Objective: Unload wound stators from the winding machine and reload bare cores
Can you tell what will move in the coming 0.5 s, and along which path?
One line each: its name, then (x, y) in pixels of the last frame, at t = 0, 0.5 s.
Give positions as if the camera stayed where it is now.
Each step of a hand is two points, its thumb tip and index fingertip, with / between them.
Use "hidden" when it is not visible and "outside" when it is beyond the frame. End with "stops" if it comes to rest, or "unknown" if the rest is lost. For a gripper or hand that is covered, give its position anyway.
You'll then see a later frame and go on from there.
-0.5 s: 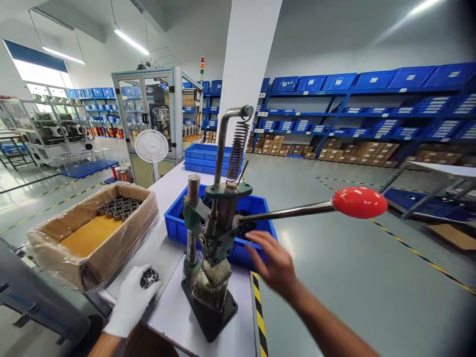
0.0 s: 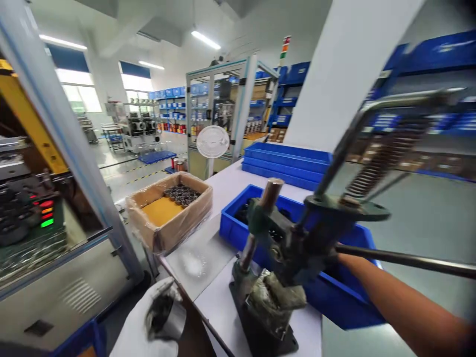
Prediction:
cylindrical metal stator core: (167, 317) outside
left hand: (176, 344)/(171, 284) outside/(178, 313)

